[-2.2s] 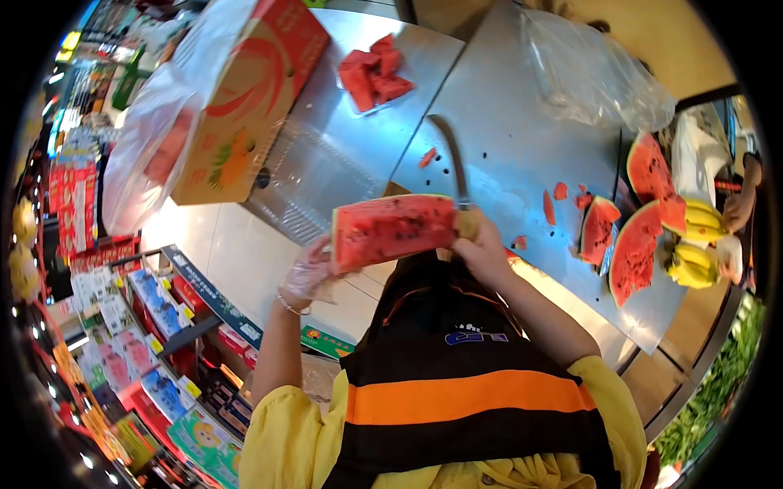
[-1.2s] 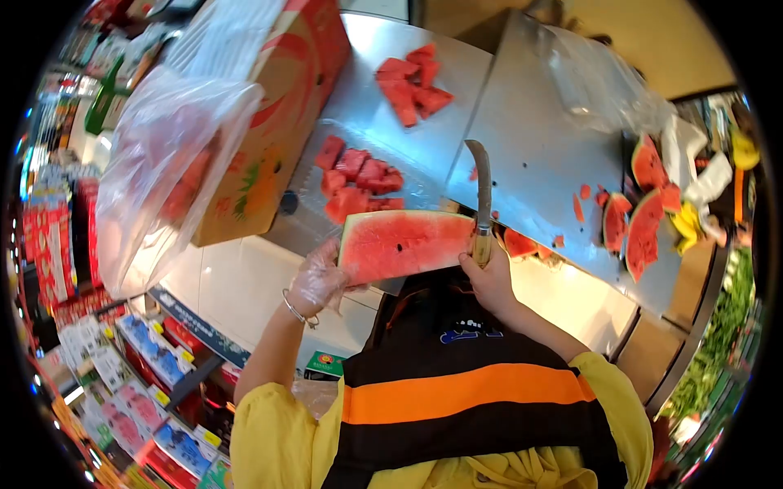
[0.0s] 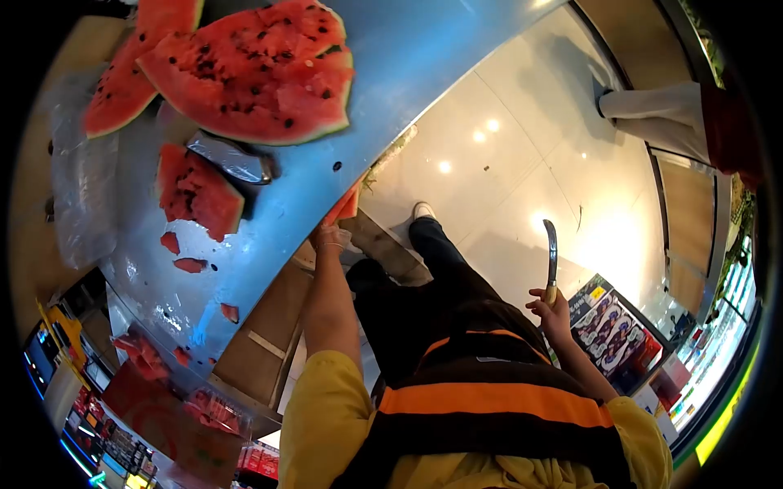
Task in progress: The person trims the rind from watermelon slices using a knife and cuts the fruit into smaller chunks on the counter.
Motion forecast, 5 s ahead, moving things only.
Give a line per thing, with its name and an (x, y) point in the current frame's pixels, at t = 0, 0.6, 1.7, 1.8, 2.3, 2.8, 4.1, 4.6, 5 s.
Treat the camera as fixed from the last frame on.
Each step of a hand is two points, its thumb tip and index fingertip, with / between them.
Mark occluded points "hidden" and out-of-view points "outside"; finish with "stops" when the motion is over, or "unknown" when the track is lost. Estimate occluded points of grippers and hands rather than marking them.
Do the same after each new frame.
curved knife with wooden handle: (553, 264) (390, 249) outside outside hidden hidden (188, 228) (160, 259) (144, 251)
watermelon slice with ragged flesh: (257, 73) (257, 73) (279, 28) (305, 5) (299, 12) stops
large seeded watermelon slice: (135, 67) (135, 67) (135, 67) (135, 67) (144, 45) (66, 126) (170, 298) (166, 324) (164, 324)
left hand: (313, 215)/(317, 212) (269, 344)/(288, 290) (156, 27)/(177, 45) (166, 15)/(193, 24) (83, 114)/(103, 90) (69, 246)/(89, 206) (215, 358)/(201, 355) (189, 378)/(188, 358) (190, 378)/(188, 355)
right hand: (536, 304)/(535, 293) (394, 353)/(391, 325) (401, 45)/(418, 47) (441, 24)/(458, 25) outside unknown

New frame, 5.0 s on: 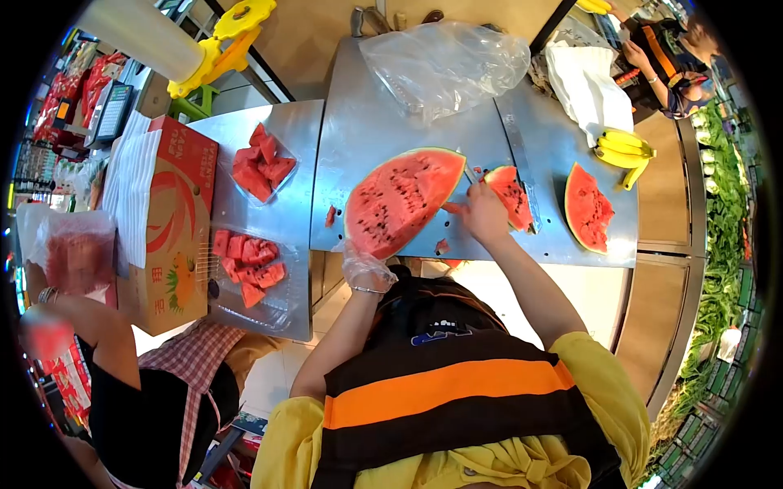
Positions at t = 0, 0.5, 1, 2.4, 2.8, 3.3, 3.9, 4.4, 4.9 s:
curved knife with wooden handle: (471, 178) (479, 185) (486, 196) stops
long straight knife with dark handle: (515, 156) (515, 156) (524, 155) (416, 213) (411, 208) (414, 215) (408, 197) (421, 216) (542, 173)
large seeded watermelon slice: (400, 200) (401, 197) (406, 195) (359, 158) (359, 158) (359, 158) (371, 193) (372, 196) (360, 198)
left hand: (346, 240)/(361, 228) (350, 233)/(363, 222) (352, 228)/(365, 213) (399, 130)/(392, 109) (398, 122)/(398, 106) (395, 135)/(390, 112) (350, 218)/(334, 209) (325, 210)/(327, 204) (316, 206)/(312, 201)
right hand: (465, 204)/(473, 196) (492, 210)/(499, 204) (535, 206)/(540, 192) (452, 258)/(456, 268) (443, 259)/(446, 264) (445, 263)/(450, 272) (442, 254)/(440, 259) (451, 259)/(452, 262) (544, 233)/(556, 224)

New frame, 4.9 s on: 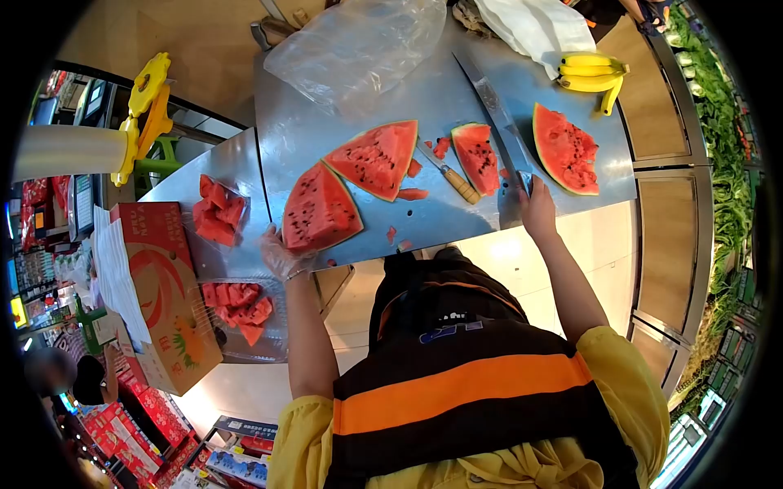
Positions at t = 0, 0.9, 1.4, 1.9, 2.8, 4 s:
curved knife with wooden handle: (445, 170) (477, 186) (477, 169) (336, 250) (364, 174) (376, 184)
triangular watermelon wedge: (376, 158) (376, 152) (417, 124) stops
left hand: (282, 231)/(278, 226) (363, 156)/(366, 170) (355, 163)/(336, 152) (271, 262)/(239, 245) (328, 230)/(269, 210) (332, 230)/(285, 197)
right hand: (521, 191)/(533, 178) (487, 206)/(488, 207) (474, 212)/(482, 204) (356, 282)/(362, 266) (379, 196)/(389, 193) (393, 202)/(399, 200)

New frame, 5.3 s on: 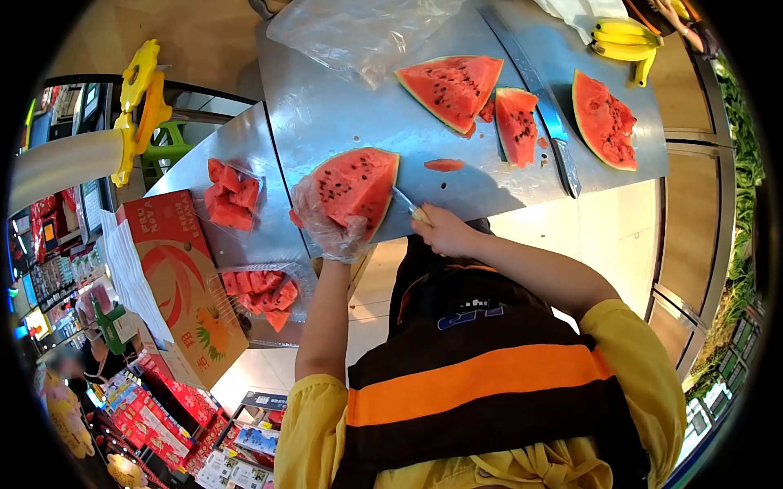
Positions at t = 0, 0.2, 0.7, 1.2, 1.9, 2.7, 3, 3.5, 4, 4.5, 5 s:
curved knife with wooden handle: (409, 204) (401, 208) (410, 232) (409, 234) (470, 195) (425, 156) (412, 153) (423, 172) (417, 199) (425, 224) (457, 187)
large seeded watermelon slice: (356, 188) (355, 190) (367, 194) (344, 191) (344, 209) (372, 184) (372, 173) (371, 164) (375, 168) (377, 174) (399, 182)
left hand: (365, 217)/(315, 182) (367, 213)/(318, 182) (371, 212)/(327, 185) (364, 206)/(321, 182) (378, 208)/(321, 184) (394, 182)/(325, 172) (390, 182)/(327, 166) (387, 194)/(333, 159) (387, 186)/(335, 160) (382, 185)/(326, 178) (388, 169)/(359, 143)
right hand: (409, 220)/(420, 222) (398, 226)/(411, 229) (411, 250)/(419, 254) (420, 256)/(427, 261) (484, 200)/(487, 207) (443, 187)/(448, 183) (427, 180)/(426, 167) (434, 194)/(434, 188) (419, 217)/(428, 214) (435, 242)/(440, 246) (474, 206)/(482, 213)

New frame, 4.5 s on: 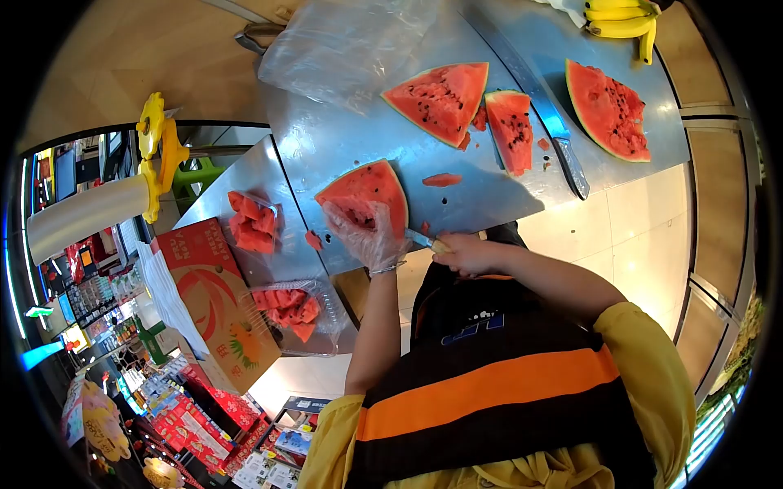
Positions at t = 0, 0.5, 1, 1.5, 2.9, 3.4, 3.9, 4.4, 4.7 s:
curved knife with wooden handle: (425, 241) (449, 204) (451, 206) (456, 194) (441, 225) (445, 237) (447, 232) (455, 194) (385, 184)
large seeded watermelon slice: (366, 202) (388, 205) (392, 217) (392, 214) (395, 207) (400, 207) (400, 206) (408, 199) (401, 204)
left hand: (378, 208)/(326, 206) (381, 193)/(356, 168) (386, 202)/(359, 177) (385, 199)/(345, 188) (382, 215)/(366, 205) (350, 213)/(374, 196) (347, 217)/(377, 191) (389, 202)/(360, 200) (388, 207)/(352, 204)
right hand: (434, 258)/(442, 261) (466, 221)/(478, 227) (468, 225)/(480, 229) (469, 228)/(479, 225) (446, 240)/(455, 227) (443, 253)/(453, 243) (452, 249)/(461, 235) (485, 223)/(486, 219) (407, 193)/(421, 184)

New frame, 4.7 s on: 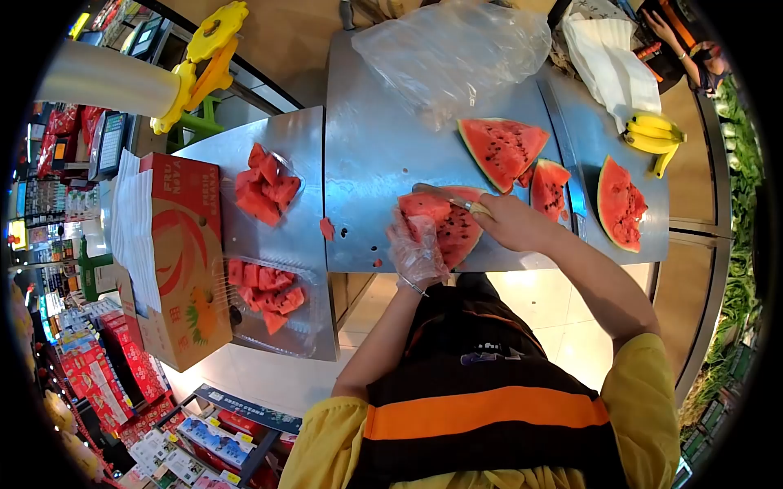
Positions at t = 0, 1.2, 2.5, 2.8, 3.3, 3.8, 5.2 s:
curved knife with wooden handle: (453, 199) (459, 238) (466, 260) (470, 271) (483, 268) (486, 195) hidden
large seeded watermelon slice: (445, 224) (449, 210) (449, 213) (452, 216) (460, 214) (462, 213) (459, 243)
left hand: (436, 223)/(393, 207) (453, 232)/(411, 200) (450, 233)/(408, 207) (444, 221)/(407, 209) (447, 217)/(409, 202) (473, 221)/(413, 200) (436, 251)/(395, 246)
right hand: (474, 214)/(483, 212) (469, 255)/(470, 247) (470, 273)/(475, 266) (470, 287)/(483, 280) (494, 295)/(503, 286) (502, 220)/(513, 219) (512, 266)/(519, 271)

